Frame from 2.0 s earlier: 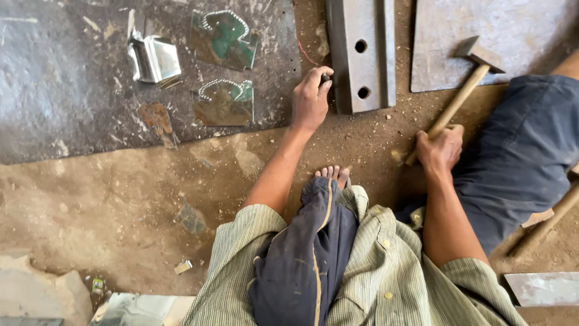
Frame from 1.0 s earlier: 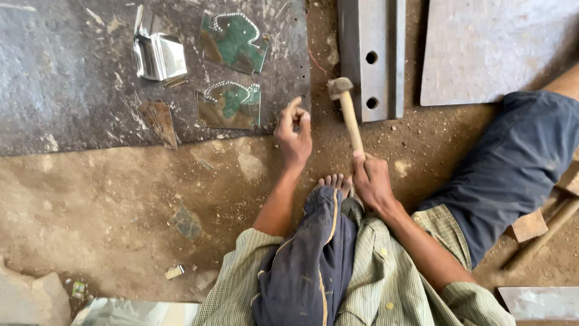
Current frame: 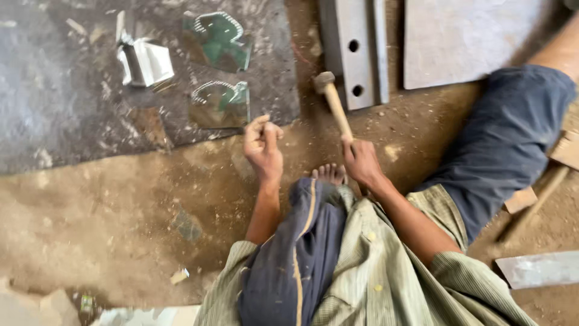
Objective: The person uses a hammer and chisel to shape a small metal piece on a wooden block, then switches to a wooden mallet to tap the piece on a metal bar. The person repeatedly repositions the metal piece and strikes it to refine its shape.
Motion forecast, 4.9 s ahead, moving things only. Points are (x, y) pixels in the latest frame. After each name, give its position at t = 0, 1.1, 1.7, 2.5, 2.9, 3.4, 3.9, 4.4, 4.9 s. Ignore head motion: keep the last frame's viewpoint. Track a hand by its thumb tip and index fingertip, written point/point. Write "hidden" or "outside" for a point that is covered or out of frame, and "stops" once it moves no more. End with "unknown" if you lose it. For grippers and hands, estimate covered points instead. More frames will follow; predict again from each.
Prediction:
small steel hammer with wooden handle: (335, 105) (562, 259) stops
wooden mallet with rectangular head: (556, 177) (539, 159) outside outside outside outside (449, 83) (450, 95) (430, 54)
left hand: (269, 122)/(266, 114) (318, 171)/(331, 151) (354, 117)/(364, 99) (272, 131)/(299, 124) (256, 140)/(282, 132) (250, 146)/(272, 140) (298, 144)/(305, 132) (212, 114)/(200, 106) (229, 130)/(209, 87)
right hand: (343, 132)/(346, 149) (489, 194)/(496, 196) (556, 218)/(535, 222) outside outside outside (419, 151)/(417, 170) (430, 62)/(430, 74) (397, 118)/(396, 134)

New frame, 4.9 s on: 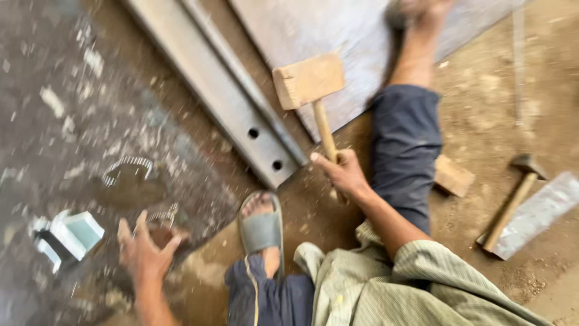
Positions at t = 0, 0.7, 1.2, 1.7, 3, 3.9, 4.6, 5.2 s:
shiny metal plate with beaded crest: (163, 228) (165, 239) (245, 223) (235, 198) (108, 216) (116, 181) (123, 180) (123, 180)
small half-round metal piece with beaded edge: hidden hidden hidden (174, 220) (174, 220) (174, 220) (177, 212) (256, 181)
left hand: (180, 240)/(143, 213) (163, 239)/(140, 235) (216, 237)/(219, 233) (227, 211)/(218, 191) (102, 229)/(88, 222) (128, 191)/(127, 185) (187, 223)/(167, 220) (254, 187)/(260, 189)
right hand: (320, 159)/(328, 171) (331, 168)/(337, 151) (282, 177)/(268, 209) (261, 197)/(258, 192) (271, 224)/(271, 218) (277, 221)/(276, 216) (268, 229)/(269, 225) (273, 187)/(272, 188)

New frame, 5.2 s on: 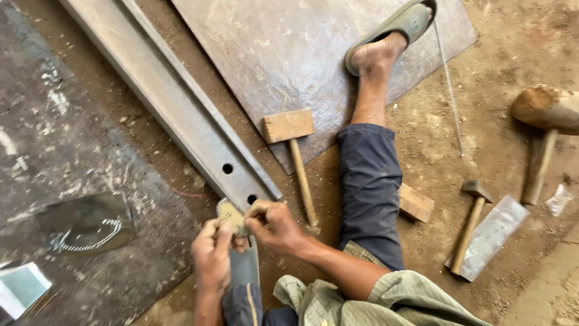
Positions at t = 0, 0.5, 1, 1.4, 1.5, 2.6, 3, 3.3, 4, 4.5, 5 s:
wooden mallet with rectangular head: (293, 143) (292, 142) (290, 146) (241, 154) (267, 144) (291, 183) (264, 179) (252, 188) (252, 188) (269, 172) (238, 165)
small half-round metal piece with beaded edge: (231, 216) (209, 189) (211, 177) (213, 173) (214, 174) (210, 176) (198, 192) (235, 214) (240, 195) (223, 167) (223, 166)
left hand: (229, 223)/(234, 224) (200, 189)/(202, 191) (204, 179)/(212, 175) (206, 176)/(212, 172) (207, 175)/(215, 173) (203, 177)/(212, 185) (188, 187)/(199, 193) (223, 209)/(229, 202) (218, 203)/(231, 206) (206, 176)/(219, 176) (207, 173)/(220, 174)
right hand: (247, 221)/(246, 222) (296, 185)/(307, 176) (302, 196)/(310, 208) (277, 200)/(282, 217) (280, 206)/(280, 218) (293, 226)/(296, 232) (292, 211)/(297, 232) (265, 210)/(264, 204) (264, 198)/(263, 195) (299, 218)/(308, 231) (281, 203)/(291, 221)

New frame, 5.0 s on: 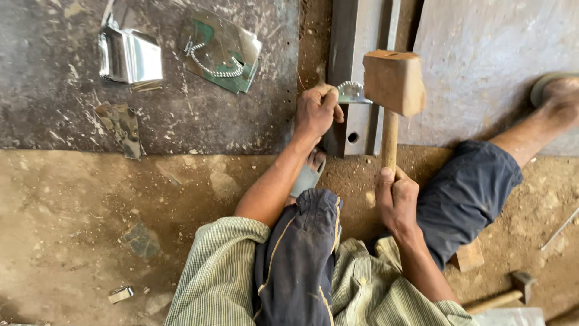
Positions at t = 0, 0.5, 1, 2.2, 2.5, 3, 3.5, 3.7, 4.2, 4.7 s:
wooden mallet with rectangular head: (393, 104) (396, 107) (413, 139) (403, 115) (433, 104) (382, 103) (391, 115) (396, 121) (370, 113) (388, 117)
small half-round metal piece with beaded edge: (352, 93) (352, 92) (353, 94) (351, 92) (352, 93) (347, 93) (349, 94) (349, 95) (338, 97) (345, 96)
left hand: (335, 88)/(343, 99) (336, 87)/(342, 97) (334, 89)/(341, 98) (335, 88)/(341, 98) (335, 90)/(341, 96) (334, 91)/(340, 100) (333, 90)/(339, 101) (333, 90)/(337, 103) (333, 85)/(328, 96) (331, 85)/(326, 95)
right hand: (387, 166)/(379, 186) (384, 171)/(382, 187) (385, 191)/(376, 199) (389, 182)/(383, 194) (398, 175)/(387, 184) (384, 174)/(380, 188) (373, 173)/(373, 189) (380, 173)/(376, 186) (368, 176)/(362, 197) (370, 175)/(360, 194)

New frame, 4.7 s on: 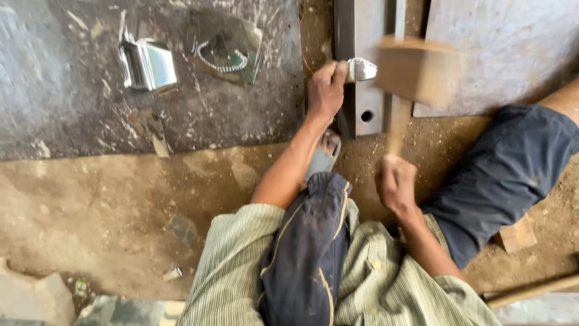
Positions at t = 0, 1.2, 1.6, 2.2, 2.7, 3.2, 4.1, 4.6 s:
wooden mallet with rectangular head: (407, 89) (418, 76) (497, 101) (422, 101) (414, 87) (525, 168) (442, 99) (442, 99)
small half-round metal piece with beaded edge: (361, 71) (357, 69) (361, 68) (359, 69) (357, 71) (355, 74) (371, 125) (360, 135)
left hand: (344, 61)/(342, 73) (348, 62)/(349, 71) (352, 59)/(347, 72) (350, 58)/(345, 73) (345, 64)/(343, 76) (343, 66)/(344, 77) (361, 139)/(362, 126) (352, 142)/(352, 135)
right hand: (393, 154)/(384, 174) (406, 160)/(397, 172) (414, 163)/(410, 170) (403, 164)/(403, 179) (399, 160)/(392, 176) (473, 170)/(436, 175) (385, 128)/(369, 125) (358, 145)/(359, 135)

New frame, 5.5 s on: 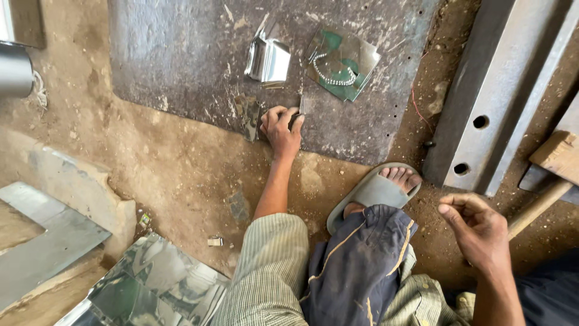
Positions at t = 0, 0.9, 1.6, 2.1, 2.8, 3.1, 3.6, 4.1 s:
shiny metal plate with beaded crest: (342, 62) (342, 62) (350, 60) (367, 84) (474, 143) stops
small half-round metal piece with beaded edge: (299, 110) hidden hidden hidden (315, 106) stops
left hand: (301, 119)/(295, 111) (346, 55)/(354, 13) (339, 52)/(355, 31) (370, 88)/(359, 61) (437, 138)/(435, 131) (434, 139)/(429, 129) (426, 139)/(415, 131) (424, 143)/(419, 127)
right hand: (442, 209)/(444, 202) (452, 224)/(453, 218) (445, 221)/(447, 216) (426, 193)/(446, 166) (501, 162)/(501, 160) (495, 162)/(527, 152) (483, 165)/(519, 153) (468, 181)/(513, 160)

